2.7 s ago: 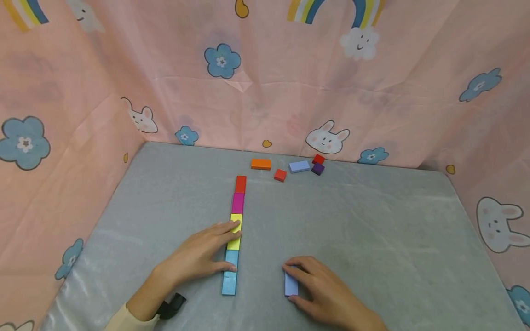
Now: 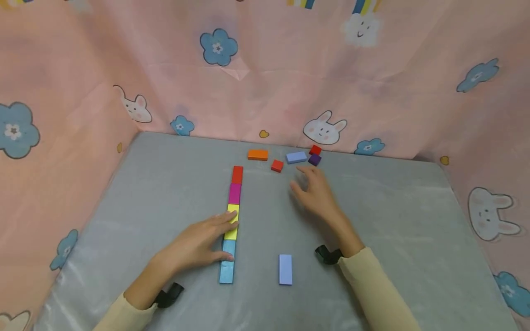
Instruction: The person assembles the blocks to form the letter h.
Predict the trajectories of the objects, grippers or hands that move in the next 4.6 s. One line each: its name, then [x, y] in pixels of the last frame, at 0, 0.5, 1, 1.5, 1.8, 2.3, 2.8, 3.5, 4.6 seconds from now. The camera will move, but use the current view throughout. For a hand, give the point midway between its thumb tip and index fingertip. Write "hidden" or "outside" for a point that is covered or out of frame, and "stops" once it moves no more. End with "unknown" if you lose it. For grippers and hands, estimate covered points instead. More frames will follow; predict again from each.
light periwinkle rectangular block: [296, 157] [296, 157] [295, 158] [292, 159] [292, 160] [293, 164] [291, 173] [288, 196] [282, 229]
right hand: [300, 175] [301, 162] [301, 158] [298, 157] [297, 156] [297, 162] [297, 171] [293, 195] [286, 229]

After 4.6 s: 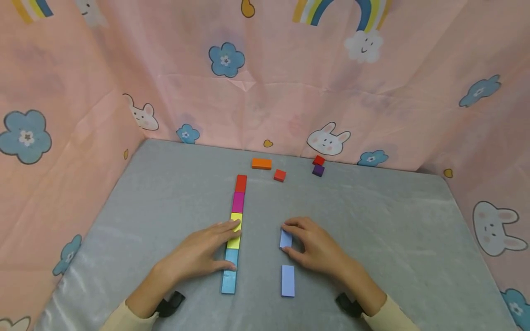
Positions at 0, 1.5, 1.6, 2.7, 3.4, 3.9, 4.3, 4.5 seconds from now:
light periwinkle rectangular block: [286, 238] [286, 251] stops
right hand: [289, 238] [290, 251] [290, 251] [289, 263] [292, 281] [292, 280] [291, 279] [292, 275]

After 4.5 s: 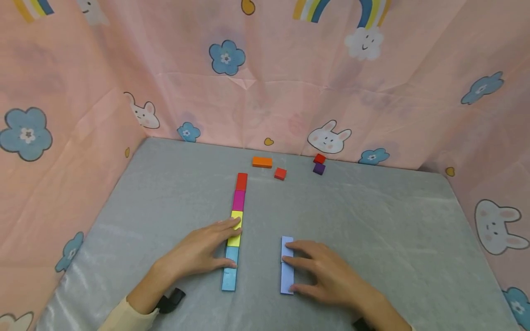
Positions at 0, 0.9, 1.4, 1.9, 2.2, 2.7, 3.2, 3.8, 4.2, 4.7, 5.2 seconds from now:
small red square block: [281, 173] [281, 173] [281, 173] [281, 173] [281, 173] [280, 176] [279, 180] [284, 189] [285, 196] [285, 210] [286, 224]
right hand: [292, 273] [294, 222] [291, 206] [289, 192] [286, 184] [283, 180] [285, 181] [289, 189] [292, 197] [290, 211] [291, 224]

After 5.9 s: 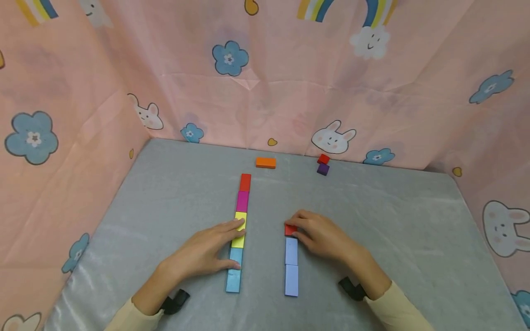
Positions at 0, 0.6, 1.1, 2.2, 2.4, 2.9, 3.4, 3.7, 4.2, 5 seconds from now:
right hand: [295, 229] [297, 231] [295, 233] [295, 261] stops

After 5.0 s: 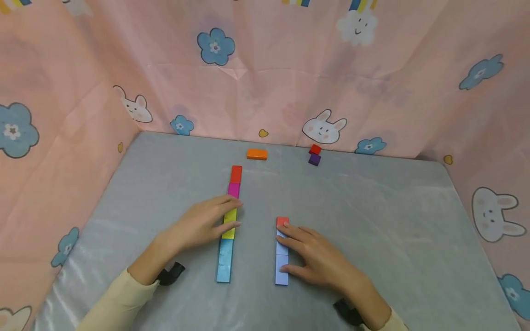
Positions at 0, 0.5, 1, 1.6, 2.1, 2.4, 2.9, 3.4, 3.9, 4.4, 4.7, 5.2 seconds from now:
orange rectangular block: [258, 154] [258, 154] [258, 154] [258, 154] [260, 155] [261, 156] [260, 161] [261, 162] [262, 166] [263, 185] [259, 197] [257, 203]
left hand: [248, 216] [256, 184] [262, 170] [268, 158] [269, 157] [272, 157] [270, 163] [270, 163] [273, 166] [274, 185] [272, 197] [269, 204]

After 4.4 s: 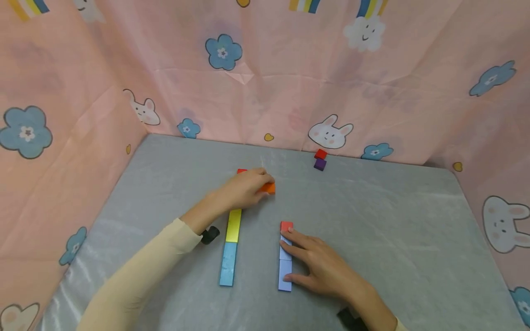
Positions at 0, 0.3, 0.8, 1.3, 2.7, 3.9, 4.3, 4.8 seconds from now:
orange rectangular block: [267, 188] [264, 201] [262, 207] [260, 210] [257, 211] stops
left hand: [279, 189] [277, 201] [273, 207] [272, 210] [270, 210] [256, 201] [265, 198] [286, 186]

